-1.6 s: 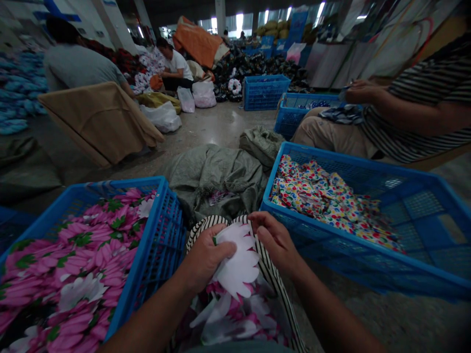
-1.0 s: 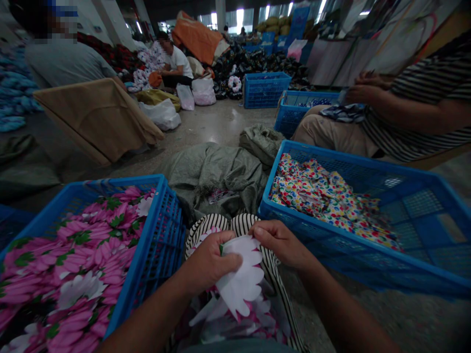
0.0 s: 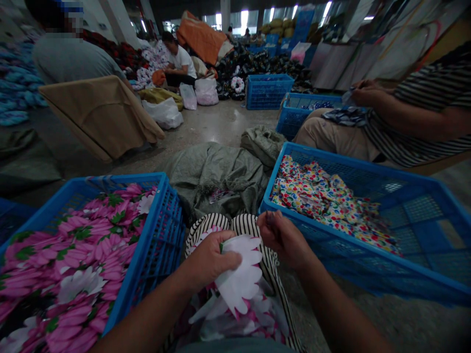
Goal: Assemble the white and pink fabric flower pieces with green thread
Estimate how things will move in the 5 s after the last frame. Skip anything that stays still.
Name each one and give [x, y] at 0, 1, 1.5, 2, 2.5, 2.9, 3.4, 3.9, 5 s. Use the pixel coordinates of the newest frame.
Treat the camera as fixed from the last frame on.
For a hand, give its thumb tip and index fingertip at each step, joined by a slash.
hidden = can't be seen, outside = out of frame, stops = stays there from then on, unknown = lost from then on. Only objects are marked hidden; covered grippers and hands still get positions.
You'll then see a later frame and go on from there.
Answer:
pink and white fabric flower piece: [240, 271] [239, 243] [240, 238] [237, 226] [231, 229] [230, 225] [229, 237] [219, 244] hidden
small dark thread snips: [271, 224] [257, 236] [258, 231] [256, 229] [253, 227] hidden hidden hidden [259, 242]
left hand: [246, 260]/[243, 252] [235, 234]/[227, 227] [238, 233]/[233, 240] [236, 233]/[234, 234] [228, 224]/[222, 224] [231, 225]/[233, 220] [218, 213]/[236, 230] [221, 218]/[234, 239] [210, 242]/[207, 248]
right hand: [270, 216]/[257, 232] [240, 236]/[239, 238] [244, 229]/[242, 235] [231, 231]/[230, 230] [241, 223]/[240, 225] [238, 225]/[237, 224] unknown

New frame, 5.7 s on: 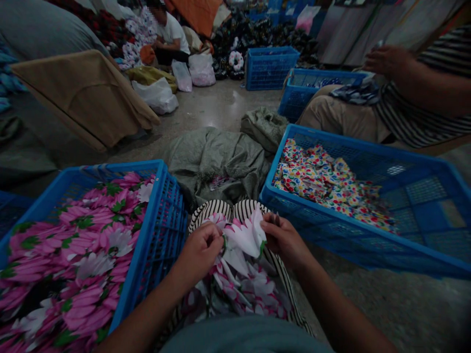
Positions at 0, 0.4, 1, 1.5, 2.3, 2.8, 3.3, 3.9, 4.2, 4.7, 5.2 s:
pink and white fabric flower piece: [244, 237] [237, 235] [226, 243] [232, 237] [236, 234] [235, 230] [240, 244] [240, 231] [229, 235] [231, 237] [232, 238]
small dark thread snips: [274, 220] [264, 222] [248, 223] [260, 221] [265, 217] [262, 215] [261, 218] [260, 220] hidden hidden hidden
left hand: [220, 237]/[216, 246] [226, 240]/[237, 236] [225, 226]/[223, 223] [225, 219]/[221, 225] [226, 215]/[223, 218] [227, 211]/[223, 215] [239, 220]/[234, 226] [240, 214]/[236, 211] [231, 207]/[228, 212] [239, 215]/[234, 223] [242, 216]/[235, 220]
right hand: [259, 223]/[264, 227] [248, 222]/[253, 232] [232, 232]/[234, 227] [243, 220]/[246, 225] [253, 213]/[250, 220] [248, 218]/[248, 218] [242, 224]/[241, 214] [242, 219]/[245, 226] [250, 221]/[245, 228] [251, 218]/[249, 234] [254, 205]/[243, 210]

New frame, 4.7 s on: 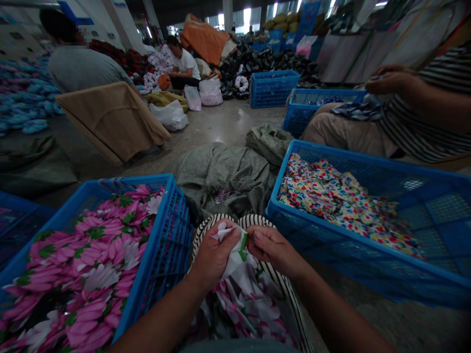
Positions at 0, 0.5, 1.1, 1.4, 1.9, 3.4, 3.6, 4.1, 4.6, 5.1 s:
pink and white fabric flower piece: [235, 251] [236, 253] [234, 239] [232, 233] [235, 236] [238, 241] [242, 240] [245, 243] [244, 231] [234, 214]
small dark thread snips: hidden hidden [258, 229] [264, 233] hidden [259, 227] [261, 228] [262, 229] [262, 219] [262, 209]
left hand: [242, 230]/[237, 237] [245, 230]/[239, 235] [235, 221]/[229, 228] [232, 221]/[227, 231] [237, 223]/[238, 224] [237, 227]/[236, 226] [241, 234]/[243, 229] [243, 240]/[245, 238] [243, 233]/[240, 239] [228, 214]/[226, 213]
right hand: [254, 233]/[252, 250] [257, 220]/[246, 224] [246, 230]/[250, 239] [250, 232]/[252, 243] [244, 232]/[240, 224] [244, 228]/[250, 234] [245, 226]/[251, 233] [246, 228]/[251, 233] [247, 235]/[248, 236] [247, 207]/[250, 212]

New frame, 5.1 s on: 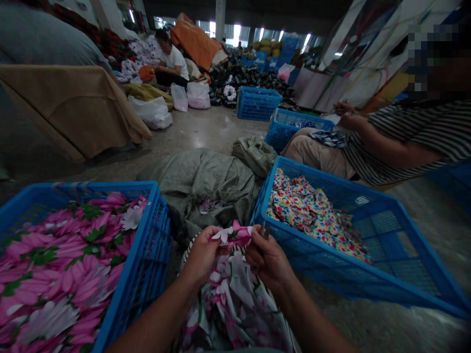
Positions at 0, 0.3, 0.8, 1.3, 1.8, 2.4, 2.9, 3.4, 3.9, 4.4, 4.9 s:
pink and white fabric flower piece: [235, 235] [234, 236] [211, 220] hidden hidden hidden hidden hidden hidden hidden hidden
pink and white fabric flower piece: hidden hidden hidden hidden [251, 285] [278, 290] [273, 281] [263, 282] [266, 283] [260, 270] [261, 259]
small dark thread snips: [265, 231] [253, 233] [235, 236] [271, 245] [271, 254] hidden hidden hidden hidden hidden hidden
left hand: [228, 234]/[226, 233] [227, 214]/[234, 218] [207, 202]/[216, 204] [156, 271]/[152, 268] [256, 290]/[247, 268] [279, 272]/[270, 268] [276, 252]/[265, 250] [262, 248]/[260, 252] [267, 252]/[265, 256] [255, 240]/[249, 239] [246, 241]/[249, 247]
right hand: [251, 230]/[252, 234] [246, 234]/[250, 248] [225, 237]/[229, 243] [262, 248]/[264, 253] [262, 261]/[260, 260] [292, 267]/[292, 272] [288, 266]/[282, 262] [273, 261]/[265, 249] [276, 260]/[267, 253] [278, 253]/[270, 254] [285, 244]/[284, 251]

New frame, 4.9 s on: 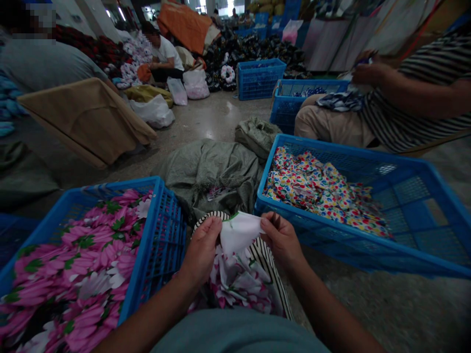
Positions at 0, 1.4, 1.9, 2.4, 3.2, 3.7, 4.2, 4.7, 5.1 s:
pink and white fabric flower piece: [238, 233] [237, 239] [237, 239] [236, 229] [233, 220] [228, 221] [228, 231] [216, 244] [170, 230]
left hand: [221, 219]/[227, 224] [231, 252]/[240, 261] [234, 222]/[233, 219] [237, 238]/[235, 233] [222, 216]/[222, 218] [235, 227]/[236, 220] [211, 207]/[228, 217] [207, 224]/[213, 231] [151, 213]/[168, 212]
right hand: [261, 219]/[263, 226] [263, 232]/[254, 242] [248, 231]/[246, 232] [237, 223]/[241, 227] [234, 214]/[237, 216] [227, 221]/[232, 224] [238, 215]/[239, 233] unknown

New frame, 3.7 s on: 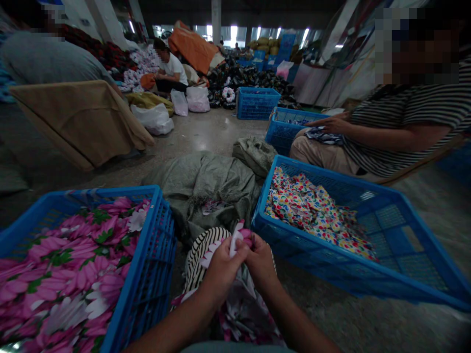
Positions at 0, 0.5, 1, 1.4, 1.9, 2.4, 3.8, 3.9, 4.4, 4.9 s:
pink and white fabric flower piece: [239, 240] [242, 252] [233, 267] [187, 249] hidden hidden hidden hidden hidden hidden
pink and white fabric flower piece: hidden hidden hidden hidden hidden hidden [252, 279] [251, 279] [233, 268] [233, 265]
small dark thread snips: hidden hidden hidden [236, 258] [267, 248] hidden [272, 254] [275, 256] [252, 274] [259, 251]
left hand: [250, 248]/[247, 240] [227, 226]/[243, 237] [224, 244]/[229, 251] [168, 229]/[185, 230] [218, 302]/[221, 290] [241, 334]/[241, 313] [246, 257]/[240, 261] [244, 256]/[238, 260] [236, 243]/[234, 246] [245, 260]/[243, 268]
right hand: [238, 240]/[243, 244] [250, 235]/[250, 254] unknown

